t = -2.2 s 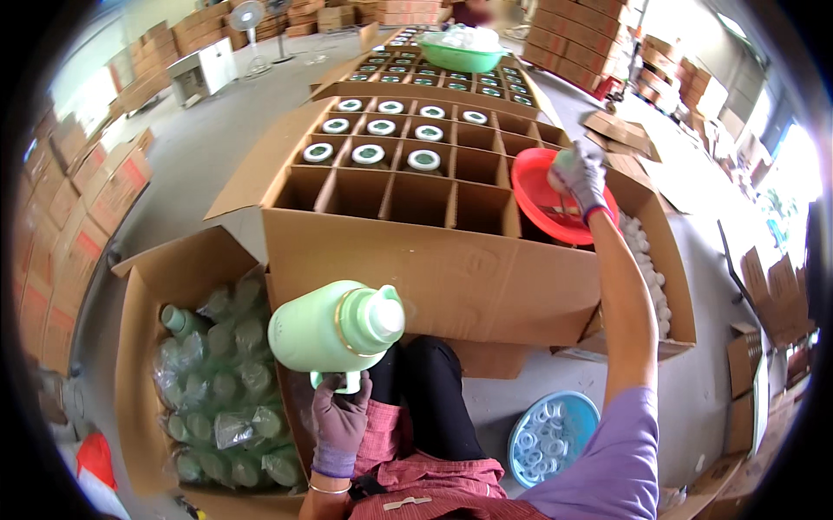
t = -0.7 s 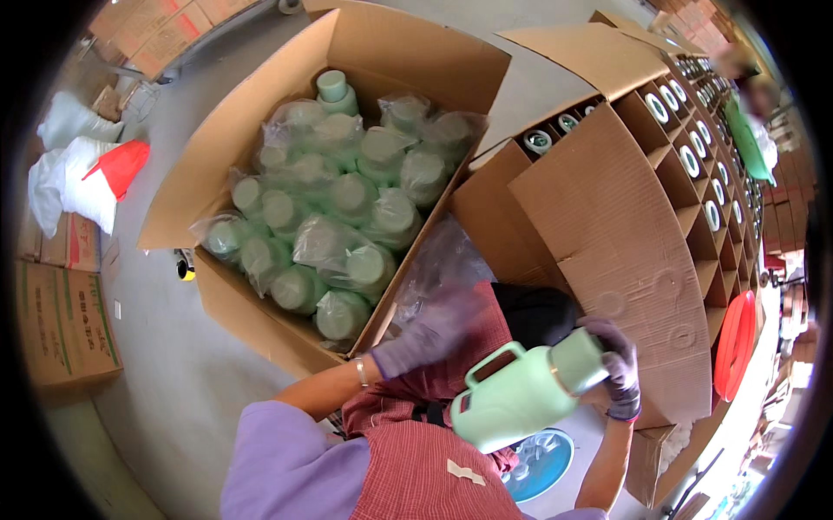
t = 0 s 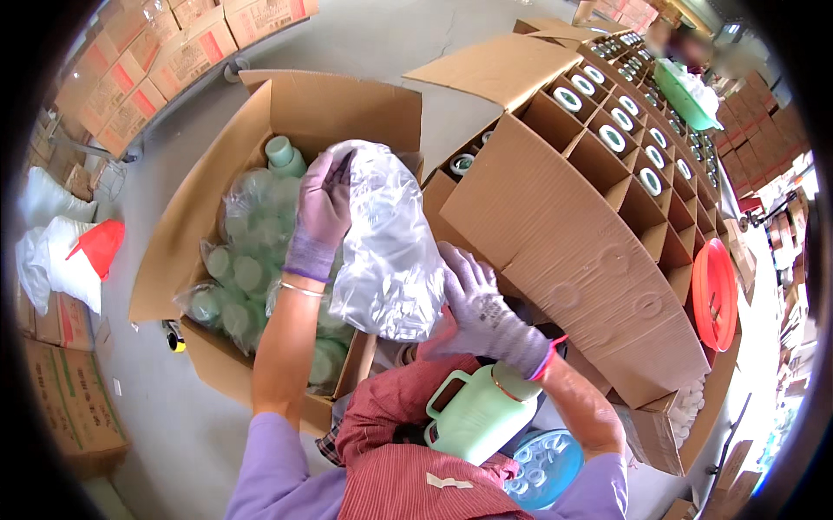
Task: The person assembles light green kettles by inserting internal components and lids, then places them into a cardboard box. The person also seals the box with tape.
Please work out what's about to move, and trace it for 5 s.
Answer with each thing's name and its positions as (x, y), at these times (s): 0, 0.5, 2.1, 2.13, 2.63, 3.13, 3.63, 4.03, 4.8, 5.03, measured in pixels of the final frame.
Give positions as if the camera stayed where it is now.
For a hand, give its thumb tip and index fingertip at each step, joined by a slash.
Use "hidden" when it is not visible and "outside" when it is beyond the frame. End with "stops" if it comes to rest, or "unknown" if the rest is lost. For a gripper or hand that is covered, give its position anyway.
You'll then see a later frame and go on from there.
light green kettle: (484, 413) (484, 413) (329, 271) (316, 248) (308, 157) (321, 178) (321, 178) hidden hidden hidden
light green kettle: (288, 164) (288, 164) (288, 164) (288, 164) (288, 164) (288, 164) (291, 173) (293, 116) (488, 424) (509, 436)
light green cup lid: (518, 378) (518, 378) (411, 269) (400, 244) (303, 141) (318, 165) (318, 165) hidden hidden hidden
light green cup lid: (279, 149) (279, 149) (279, 149) (279, 149) (279, 149) (279, 149) (283, 162) (306, 80) (564, 359) (615, 338)
clear plastic bag: (387, 244) (424, 227) (334, 282) (323, 259) (310, 155) (318, 175) (318, 175) hidden hidden hidden
left hand: (344, 180)/(338, 153) (434, 228)/(443, 235) (320, 325)/(334, 308) (324, 302)/(333, 288) (320, 182)/(316, 183) (262, 155)/(260, 159) (273, 182)/(268, 182) (266, 134)/(262, 120) (516, 355)/(527, 337) (514, 450)/(547, 396)
right hand: (431, 346)/(437, 253) (444, 247)/(458, 224) (424, 282)/(417, 271) (416, 256)/(409, 245) (379, 246)/(369, 219) (382, 248)/(372, 220) (381, 247)/(373, 221) (372, 227)/(385, 185) (541, 370)/(574, 360) (571, 345)/(623, 346)

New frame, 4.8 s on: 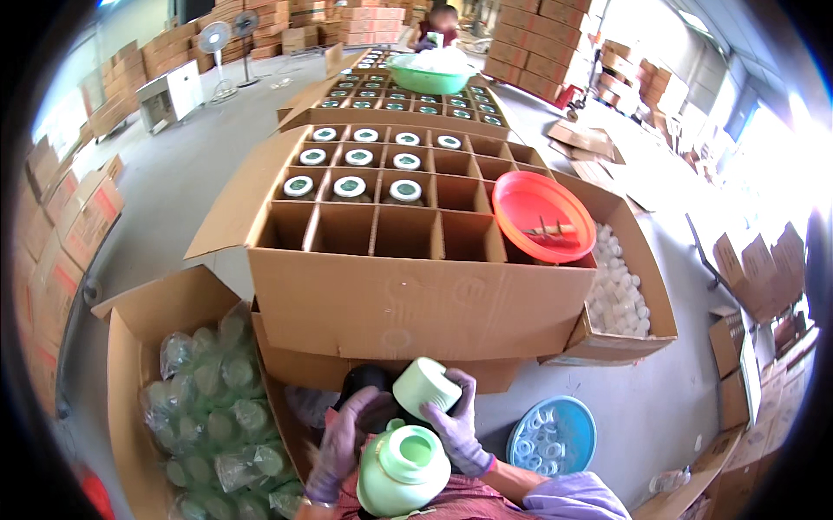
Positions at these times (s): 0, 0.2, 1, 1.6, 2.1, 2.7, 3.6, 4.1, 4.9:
light green kettle: (401, 476) (436, 471) (429, 465) (430, 465) (411, 388) (379, 372) (374, 347) (375, 347) (365, 361)
light green cup lid: (426, 387) (440, 348) (525, 195) (534, 199) stops
wooden-handled knife: (549, 230) (549, 230) (549, 230) (573, 214) (490, 363) (457, 383) (411, 407) (416, 460) (377, 463)
left hand: (367, 420)/(377, 396) (447, 478)/(431, 425) (391, 446)/(382, 416) (411, 433)/(407, 408) (415, 423)/(413, 364) (405, 417)/(409, 365) (393, 396)/(392, 380) (394, 409)/(369, 387) (371, 396)/(308, 379)
right hand: (419, 407)/(446, 376) (416, 377)/(464, 342) (538, 186)/(548, 179) (576, 217)/(570, 203) (502, 376)/(494, 364) (468, 412)/(447, 384) (427, 422)/(420, 406) (407, 444)/(408, 463) (374, 440)/(335, 454)

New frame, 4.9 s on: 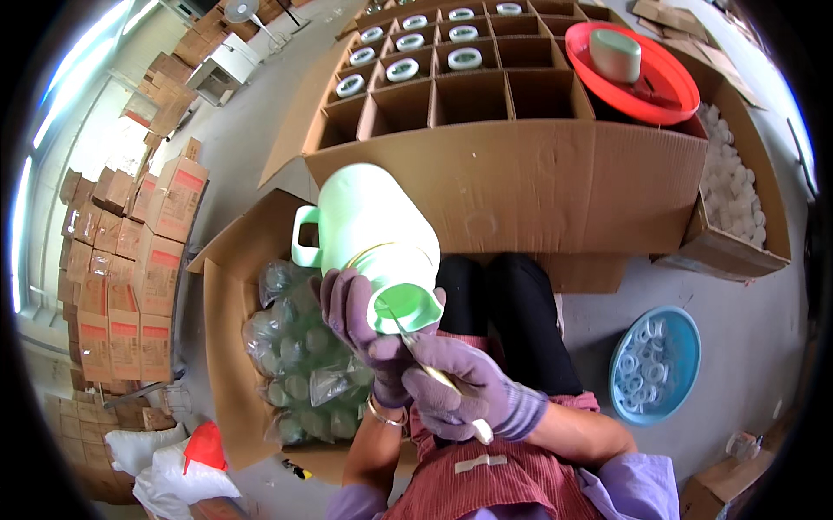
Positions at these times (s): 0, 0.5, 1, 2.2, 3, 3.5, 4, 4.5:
light green kettle: (376, 240) (347, 229) (339, 248) (481, 361) (481, 361) (474, 359) (464, 351) (447, 361)
wooden-handled knife: (436, 373) (400, 337) (536, 288) (626, 74) stops
round green kettle base with black plug: hidden hidden hidden (490, 322) (447, 241) (502, 94) (523, 86) (523, 86)
silvery glass flask liner: (465, 60) (465, 60) (465, 60) (465, 60) (465, 60) (465, 60) (470, 59) (396, 165)
left hand: (430, 291)/(345, 274) (400, 308)/(353, 273) (409, 282)/(320, 259) (367, 314)/(394, 299) (453, 291)/(433, 246) (483, 317)/(490, 288) (490, 316)/(502, 287) (361, 193)/(412, 159)
right hand: (425, 346)/(381, 362) (375, 346)/(377, 304) (492, 295)/(506, 260) (569, 289)/(568, 275) (468, 280)/(453, 232) (497, 96)/(517, 77) (474, 65)/(461, 50) (467, 171)/(422, 104)

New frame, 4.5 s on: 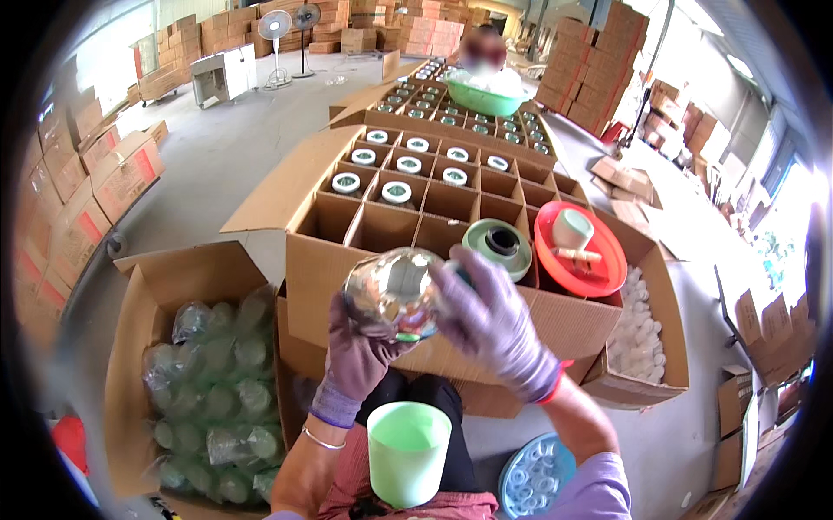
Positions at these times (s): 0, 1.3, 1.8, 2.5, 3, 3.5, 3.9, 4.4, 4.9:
light green kettle: (409, 455) (332, 470) (342, 462) (407, 465) (406, 465) (406, 465) (406, 465) (410, 464) (411, 473)
round green kettle base with black plug: (497, 250) (497, 250) (497, 250) (497, 250) (405, 329) (393, 353) (405, 341) (409, 430) (410, 447)
silvery glass flask liner: (394, 294) (354, 472) (358, 453) (414, 450) (405, 450) (405, 450) (405, 450) hidden hidden
left hand: (340, 297)/(387, 281) (308, 483)/(307, 462) (315, 475)/(316, 459) (414, 456)/(402, 440) (373, 344)/(413, 322) (380, 361)/(402, 346) (398, 369)/(414, 334) (398, 467)/(416, 427) (415, 483)/(411, 439)
right hand: (445, 315)/(441, 261) (372, 507)/(360, 434) (371, 486)/(366, 410) (490, 325)/(488, 311) (426, 340)/(416, 303) (428, 382)/(419, 343) (414, 366)/(420, 327) (445, 388)/(435, 387) (401, 427)/(383, 419)

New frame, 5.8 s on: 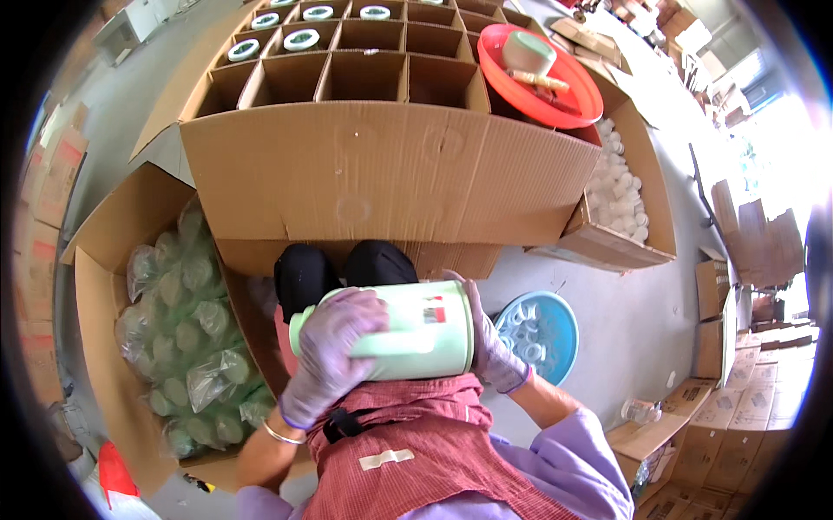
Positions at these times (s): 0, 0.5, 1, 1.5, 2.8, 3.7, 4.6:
light green kettle: (394, 333) (410, 315) (410, 299) (336, 297) (376, 359) (290, 303) (327, 259)
round green kettle base with black plug: (463, 328) (476, 306) (466, 291) (374, 287) (385, 310) hidden hidden
red-handled pronged wrench: (552, 100) (552, 100) (552, 100) (531, 98) (369, 288) (556, 99) (556, 99)
white plastic stopper: hidden hidden hidden hidden hidden (571, 186) (446, 239)
left hand: (374, 337)/(382, 319) (383, 313)/(391, 296) (372, 302)/(371, 281) (279, 273)/(288, 263) (338, 365)/(330, 321) (288, 348)/(303, 336) (322, 324)/(325, 304)
right hand: (458, 295)/(441, 275) (474, 274)/(448, 246) (458, 264)/(443, 232) (541, 104)/(533, 92) (376, 297)/(383, 276) (569, 188)/(566, 175) (441, 242)/(452, 207)

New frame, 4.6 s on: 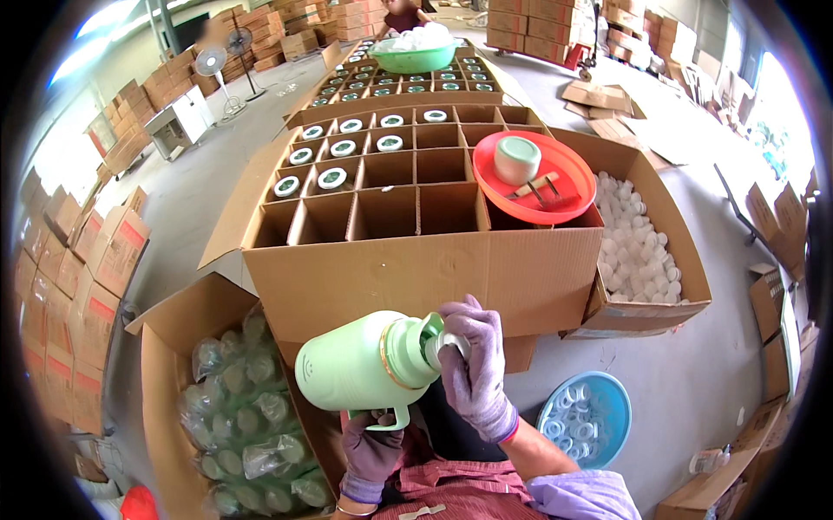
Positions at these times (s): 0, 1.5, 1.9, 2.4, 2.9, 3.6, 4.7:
light green kettle: (367, 364) (313, 355) (291, 369) (373, 456) (362, 445) (375, 455) (392, 448)
light green cup lid: (517, 159) (415, 329) (385, 353) (395, 405) (393, 401) (387, 407) (397, 393)
clear plastic bag: hidden hidden hidden (304, 397) (352, 400) (257, 347) (396, 437)
left hand: (365, 414)/(368, 399) (329, 406)/(328, 387) (327, 411)/(337, 399) (369, 467)/(368, 448) (357, 413)/(360, 411) (243, 392)/(245, 336) (369, 516)/(379, 510)
right hand: (448, 349)/(449, 322) (425, 318)/(413, 294) (401, 390)/(394, 323) (404, 406)/(385, 378) (406, 377)/(393, 356) (284, 330)/(290, 335) (473, 492)/(465, 488)

